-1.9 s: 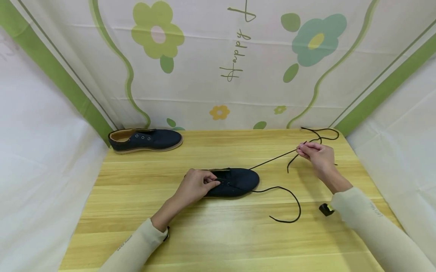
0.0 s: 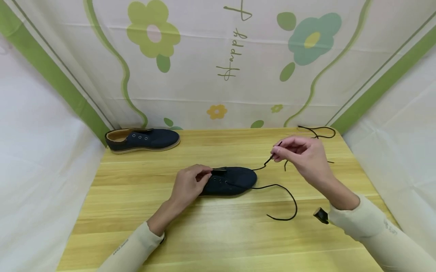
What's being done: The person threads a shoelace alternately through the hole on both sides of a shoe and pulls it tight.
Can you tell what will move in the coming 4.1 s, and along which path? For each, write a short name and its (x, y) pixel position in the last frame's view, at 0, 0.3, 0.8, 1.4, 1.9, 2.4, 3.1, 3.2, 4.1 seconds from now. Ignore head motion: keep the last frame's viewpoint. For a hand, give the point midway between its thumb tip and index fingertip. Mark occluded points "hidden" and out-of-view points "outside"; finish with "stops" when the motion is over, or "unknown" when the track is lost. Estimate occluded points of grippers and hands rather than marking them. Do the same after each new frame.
navy shoe: (226, 182) (225, 182) (215, 184) (225, 177) (222, 179) stops
black shoelace: (259, 168) (262, 187) (239, 205) (236, 215) (236, 215) (240, 203) (239, 197) stops
right hand: (276, 151) (252, 166) (220, 187) (210, 200) (217, 199) (246, 200) (281, 225) (282, 223) (264, 196)

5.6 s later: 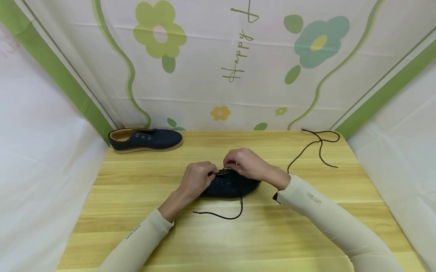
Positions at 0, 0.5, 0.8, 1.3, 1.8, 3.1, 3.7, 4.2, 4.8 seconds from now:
black shoelace: (242, 202) (242, 202) (241, 202) (241, 203) (241, 203) (236, 188) (233, 176) (233, 170) (236, 166)
right hand: (225, 167) (222, 170) (223, 169) (221, 171) (220, 168) (245, 157) (270, 154) (290, 149) (312, 143)

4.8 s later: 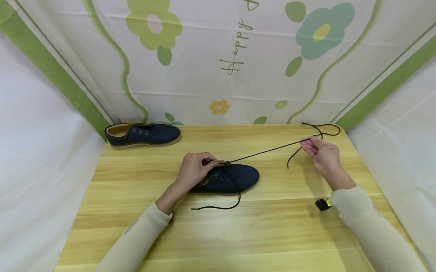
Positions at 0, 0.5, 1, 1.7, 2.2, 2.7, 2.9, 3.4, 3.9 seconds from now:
black shoelace: (235, 161) (237, 161) (237, 162) (239, 163) (242, 164) (241, 163) (241, 163) (238, 184) (240, 196)
left hand: (217, 164) (218, 164) (218, 165) (218, 166) (214, 166) (213, 178) (213, 182) (213, 184) (214, 186)
right hand: (313, 137) (330, 133) (334, 131) (320, 134) (300, 132) (274, 141) (267, 144) (245, 159) (230, 169)

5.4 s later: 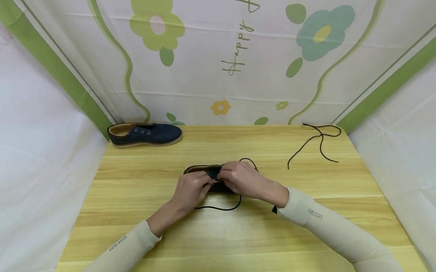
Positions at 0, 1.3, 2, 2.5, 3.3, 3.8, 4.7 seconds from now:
navy shoe: (220, 185) (216, 184) (218, 183) (227, 181) stops
black shoelace: (240, 199) (239, 205) (240, 203) (240, 195) (238, 185) (245, 165) (251, 165)
right hand: (220, 180) (218, 179) (221, 178) (238, 165) (268, 145) (284, 142) (320, 141)

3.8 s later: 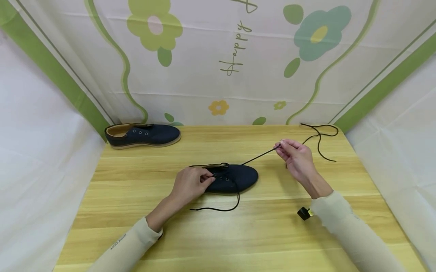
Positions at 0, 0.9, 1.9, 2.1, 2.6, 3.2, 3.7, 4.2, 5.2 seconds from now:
navy shoe: (225, 179) (226, 179) (226, 178) (226, 178) (225, 179) (225, 180) (215, 174) (225, 174) (225, 178)
black shoelace: (243, 165) (249, 165) (254, 166) (258, 168) (239, 191) (240, 198) (231, 203) (209, 209) (241, 197)
left hand: (214, 181) (214, 181) (214, 180) (213, 179) (211, 169) stops
right hand: (282, 142) (317, 140) (319, 135) (309, 135) (268, 150) (227, 161) (212, 183) (206, 197) (199, 220)

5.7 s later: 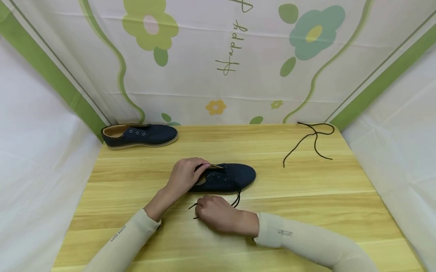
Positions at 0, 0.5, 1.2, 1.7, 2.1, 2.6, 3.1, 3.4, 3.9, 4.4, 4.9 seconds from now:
black shoelace: (238, 197) (244, 194) (239, 195) (239, 196) (239, 196) (239, 196) (239, 195) (239, 195) (239, 195) (233, 182) (230, 161)
right hand: (199, 217) (214, 215) (234, 179) (225, 170) (219, 170) (217, 169) (215, 165) (211, 168) (212, 161) (235, 147) (269, 145)

